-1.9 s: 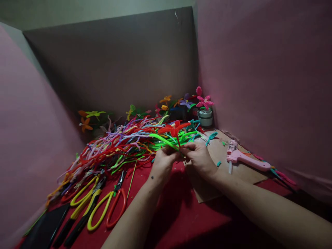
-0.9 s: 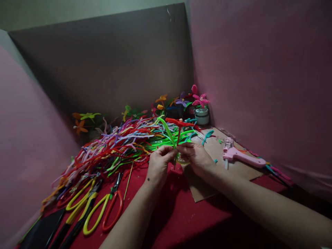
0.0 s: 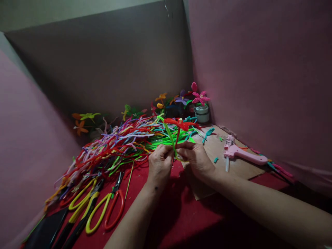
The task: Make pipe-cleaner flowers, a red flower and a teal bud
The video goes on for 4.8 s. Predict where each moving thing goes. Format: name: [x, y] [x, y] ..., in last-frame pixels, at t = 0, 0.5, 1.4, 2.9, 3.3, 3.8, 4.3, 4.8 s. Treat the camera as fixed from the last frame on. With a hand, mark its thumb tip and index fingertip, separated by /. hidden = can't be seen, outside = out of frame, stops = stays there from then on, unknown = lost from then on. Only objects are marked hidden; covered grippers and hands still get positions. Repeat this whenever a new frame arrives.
red pipe-cleaner flower with green leaf: [178, 132] [176, 131] [173, 127] [184, 129] [182, 128] [181, 128] [185, 130] [186, 132]
left hand: [173, 152]/[177, 154] [175, 151]/[178, 155] [171, 148]/[173, 146] [177, 148]/[177, 156] [178, 153]/[180, 153] [178, 151]/[178, 157] [179, 156]/[178, 163] [178, 157]/[177, 163]
right hand: [176, 150]/[178, 149] [176, 149]/[175, 149] [174, 147]/[170, 143] [176, 148]/[179, 153] [176, 148]/[176, 147] [175, 150]/[174, 148] [178, 153]/[176, 151] [176, 154]/[175, 153]

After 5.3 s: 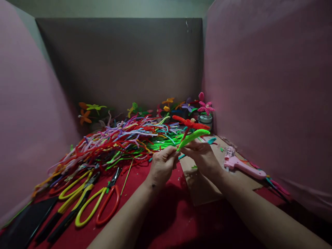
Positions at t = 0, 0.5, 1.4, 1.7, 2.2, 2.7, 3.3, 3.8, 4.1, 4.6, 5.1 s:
red pipe-cleaner flower with green leaf: [188, 129] [189, 127] [190, 128] [193, 129] [195, 130] [192, 130] [190, 129] [189, 128] [194, 131] [190, 130] [189, 127]
right hand: [179, 148]/[178, 150] [182, 150]/[184, 150] [180, 150]/[179, 148] [182, 152]/[181, 147] [181, 149]/[179, 149] [180, 149]/[177, 147] [180, 149]/[180, 148] [181, 150]/[181, 149] stops

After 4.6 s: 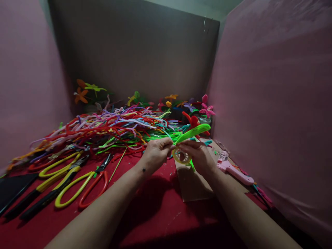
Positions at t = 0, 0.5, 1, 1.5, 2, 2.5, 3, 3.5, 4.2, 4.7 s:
red pipe-cleaner flower with green leaf: [192, 127] [191, 124] [193, 126] [193, 125] [193, 125] [194, 126] [199, 127] [195, 126] [196, 125] [198, 126]
left hand: [175, 147]/[173, 154] [178, 146]/[174, 152] [182, 148]/[179, 154] [181, 150]/[179, 156] [180, 150]/[181, 155] [182, 150]/[179, 157] [182, 150]/[180, 154] [180, 153]/[178, 158] [180, 148]/[177, 154] [182, 149]/[179, 156]

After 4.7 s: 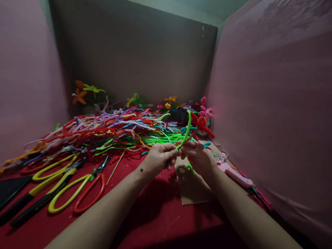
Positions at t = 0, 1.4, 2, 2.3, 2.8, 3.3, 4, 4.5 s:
right hand: [180, 149]/[178, 145] [179, 147]/[180, 153] [180, 147]/[177, 149] [180, 147]/[177, 145] [181, 146]/[177, 150] [179, 149]/[176, 148] [179, 148]/[177, 153] [179, 148]/[178, 149]

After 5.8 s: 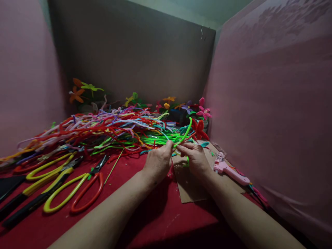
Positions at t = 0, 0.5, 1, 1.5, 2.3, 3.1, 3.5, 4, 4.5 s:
red pipe-cleaner flower with green leaf: [196, 131] [194, 128] [195, 130] [192, 127] [192, 125] [191, 125] [195, 126] stops
left hand: [172, 150]/[172, 150] [180, 148]/[177, 155] [171, 152]/[173, 154] [179, 147]/[177, 150] [177, 148]/[177, 152] [180, 147]/[180, 154] [179, 149]/[178, 154] [181, 147]/[179, 153] [177, 153]/[177, 154]

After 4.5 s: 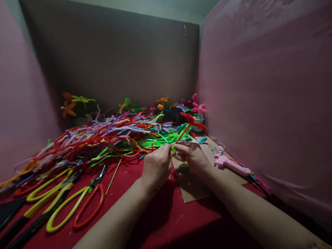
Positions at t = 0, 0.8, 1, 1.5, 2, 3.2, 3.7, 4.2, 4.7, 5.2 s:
red pipe-cleaner flower with green leaf: [189, 124] [187, 121] [188, 123] [183, 120] [186, 118] [147, 125] [146, 128] [150, 131] stops
small clear tape roll: [179, 155] [180, 157] [180, 158] [181, 160] hidden [162, 168] [161, 169] [163, 171] [168, 171] [167, 172]
left hand: [174, 154]/[174, 155] [177, 150]/[174, 154] [174, 153]/[173, 157] [177, 150]/[176, 157] [171, 142]/[169, 144] [158, 147]/[157, 154] [158, 151]/[153, 162] [161, 155]/[156, 160] [163, 156]/[159, 159] [158, 160]/[157, 163]
right hand: [174, 145]/[174, 149] [175, 145]/[174, 149] [175, 144]/[176, 152] [175, 145]/[169, 146] [173, 142]/[176, 154] [156, 158]/[152, 166] [155, 162]/[157, 173] [155, 164]/[158, 174] [160, 163]/[160, 172] [159, 170]/[165, 177]

